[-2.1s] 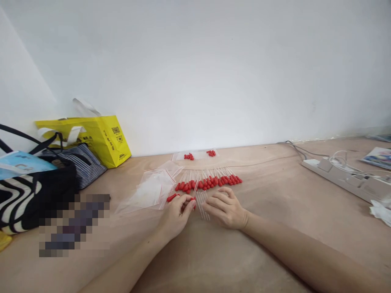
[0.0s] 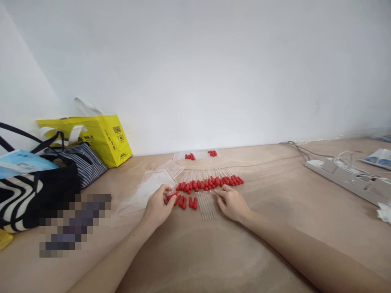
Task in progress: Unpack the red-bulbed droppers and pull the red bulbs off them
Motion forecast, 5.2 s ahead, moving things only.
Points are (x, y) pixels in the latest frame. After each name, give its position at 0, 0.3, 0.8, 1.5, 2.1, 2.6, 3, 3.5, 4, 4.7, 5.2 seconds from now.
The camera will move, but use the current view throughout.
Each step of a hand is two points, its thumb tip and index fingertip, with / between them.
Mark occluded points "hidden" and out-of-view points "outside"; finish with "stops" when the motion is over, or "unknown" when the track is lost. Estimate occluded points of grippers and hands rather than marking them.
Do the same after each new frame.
clear dropper tube: (211, 192) (211, 194) (212, 206) (212, 207) hidden hidden hidden hidden hidden hidden hidden
red dropper bulb: hidden hidden hidden (213, 181) (199, 209) (203, 208) (206, 204) (204, 207) (202, 202) (200, 200) (226, 188)
clear dropper tube: hidden hidden hidden hidden (198, 191) (210, 208) (212, 206) (211, 209) (214, 190) (214, 198) (215, 204)
left hand: (174, 196)/(174, 193) (172, 199)/(171, 198) (177, 197)/(174, 200) (173, 195)/(172, 199) (203, 198)/(203, 203) (202, 210)/(204, 208) (203, 206)/(205, 206) (197, 210)/(202, 212) (199, 206)/(201, 202) (197, 203)/(198, 201) (198, 204)/(199, 199)
right hand: (219, 196)/(212, 194) (221, 199)/(212, 198) (212, 200)/(211, 204) (218, 182)/(216, 182) (205, 211)/(200, 206) (211, 207)/(207, 203) (214, 203)/(209, 205) (213, 206)/(209, 208) (219, 192)/(217, 194) (215, 197)/(212, 195) (227, 191)/(222, 193)

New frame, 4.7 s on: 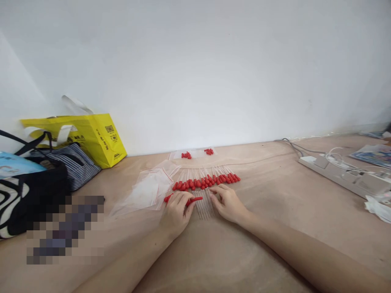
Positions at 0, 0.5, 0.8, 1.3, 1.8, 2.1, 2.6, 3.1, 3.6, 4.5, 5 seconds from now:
red dropper bulb: (196, 199) (222, 187) (230, 190) (240, 199) (240, 199) (242, 198) hidden hidden hidden hidden hidden
red dropper bulb: hidden hidden hidden (230, 177) (205, 207) (201, 199) (199, 191) (208, 205) (210, 204) (201, 207) (169, 198)
clear dropper tube: hidden hidden hidden hidden (218, 211) (190, 200) (189, 194) (196, 202) (205, 195) (209, 205) (213, 199)
left hand: (194, 202)/(195, 200) (194, 203)/(195, 198) (190, 201)/(190, 196) (190, 204)/(190, 198) (190, 200)/(197, 198) (188, 198)/(188, 204) (187, 197)/(189, 199) (191, 201)/(198, 202) (194, 202)/(197, 198) (197, 206)/(198, 210) (188, 205)/(190, 210)
right hand: (212, 196)/(208, 193) (223, 190)/(219, 191) (232, 185)/(232, 185) (229, 178)/(227, 177) (213, 210)/(206, 203) (246, 222)/(235, 203) (224, 192)/(228, 190) (216, 200)/(209, 197) (214, 199)/(204, 199) (207, 204)/(208, 205) (214, 199)/(214, 201)

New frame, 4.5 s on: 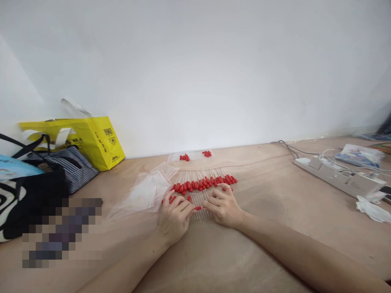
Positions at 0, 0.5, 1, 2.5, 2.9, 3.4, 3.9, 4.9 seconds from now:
red dropper bulb: (198, 208) (166, 200) (158, 191) (156, 200) stops
clear dropper tube: (206, 207) (211, 201) (210, 197) hidden hidden hidden hidden hidden
red dropper bulb: hidden hidden hidden hidden hidden (220, 176) (219, 184) (190, 207)
clear dropper tube: hidden hidden hidden hidden hidden (214, 167) (210, 176) (199, 206)
left hand: (194, 208)/(195, 212) (185, 207)/(187, 212) (162, 193)/(161, 193) (215, 225)/(227, 220) (207, 216)/(220, 213) (197, 238)/(210, 226) (200, 252)/(214, 218) (193, 207)/(191, 207)
right hand: (204, 206)/(205, 207) (211, 201)/(211, 203) (219, 196)/(209, 195) (217, 186)/(217, 180) (217, 182)/(218, 182) (223, 178)/(218, 175) (222, 187)/(217, 184) (202, 205)/(198, 200)

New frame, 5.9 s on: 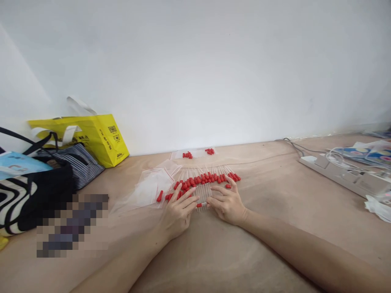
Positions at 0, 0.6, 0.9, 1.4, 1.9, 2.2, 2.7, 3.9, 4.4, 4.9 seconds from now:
red dropper bulb: (199, 205) (199, 206) (199, 207) (197, 206) (168, 189) (160, 189) (157, 193) hidden (160, 197) (160, 197)
clear dropper tube: (207, 205) (207, 206) (207, 206) (206, 205) (210, 189) (214, 188) (213, 196) hidden hidden hidden
red dropper bulb: hidden hidden hidden hidden hidden hidden hidden (177, 185) (197, 198) (199, 199)
left hand: (192, 206)/(201, 206) (187, 209)/(201, 206) (187, 210)/(201, 207) (192, 208)/(197, 213) (168, 190)/(172, 190) (164, 189)/(160, 186) (163, 188)/(156, 191) (178, 188)/(179, 183) (195, 199)/(195, 199) (199, 200)/(203, 196)
right hand: (209, 201)/(208, 204) (209, 205)/(208, 208) (210, 204)/(209, 209) (210, 203)/(208, 204) (217, 190)/(216, 191) (221, 190)/(215, 187) (217, 192)/(213, 191) (219, 191)/(212, 189) (210, 195)/(203, 192) (209, 198)/(201, 196)

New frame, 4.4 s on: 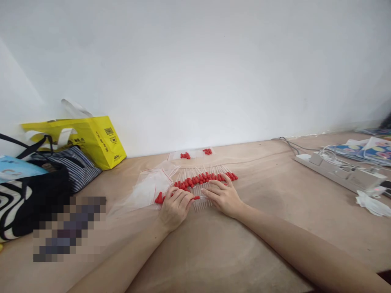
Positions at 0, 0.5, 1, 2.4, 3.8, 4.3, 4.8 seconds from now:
red dropper bulb: (195, 198) (197, 199) (198, 202) (160, 194) hidden hidden hidden
clear dropper tube: (204, 197) (205, 199) (206, 202) (213, 193) hidden hidden hidden
left hand: (193, 199)/(193, 199) (197, 200)/(201, 196) (195, 201)/(201, 202) (166, 190)/(163, 191) (195, 201)/(194, 205) (197, 202)/(202, 196) (195, 205)/(202, 204)
right hand: (208, 195)/(201, 192) (207, 198)/(199, 196) (208, 198)/(204, 202) (214, 191)/(211, 193) (210, 198)/(203, 194) (210, 198)/(201, 197) (211, 200)/(203, 203)

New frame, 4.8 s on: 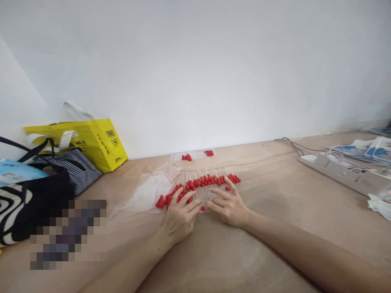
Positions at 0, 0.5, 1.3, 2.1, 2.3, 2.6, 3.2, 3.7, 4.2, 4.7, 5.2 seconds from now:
red dropper bulb: (202, 208) (201, 208) (168, 196) hidden hidden hidden hidden hidden hidden hidden hidden
clear dropper tube: (209, 208) (209, 208) (216, 193) (215, 199) hidden hidden hidden hidden hidden hidden hidden
red dropper bulb: hidden hidden hidden hidden hidden (180, 187) (187, 191) (202, 203) (203, 202) (203, 206) (182, 198)
clear dropper tube: hidden hidden hidden hidden hidden hidden (200, 184) (210, 202) (210, 202) (211, 207) (218, 193)
left hand: (198, 208)/(205, 207) (195, 210)/(202, 211) (175, 191)/(172, 186) (163, 186)/(161, 187) (173, 185)/(170, 188) (179, 184)/(174, 189) (186, 188)/(183, 191) (203, 203)/(203, 200) (201, 202)/(207, 199) (196, 206)/(205, 206) (192, 202)/(194, 205)
right hand: (214, 203)/(206, 206) (215, 204)/(206, 206) (224, 194)/(215, 188) (217, 195)/(214, 197) (218, 196)/(215, 197) (218, 196)/(215, 196) (217, 195)/(212, 183) (211, 201)/(207, 200) (211, 201)/(205, 200) (212, 203)/(209, 205) (219, 195)/(217, 195)

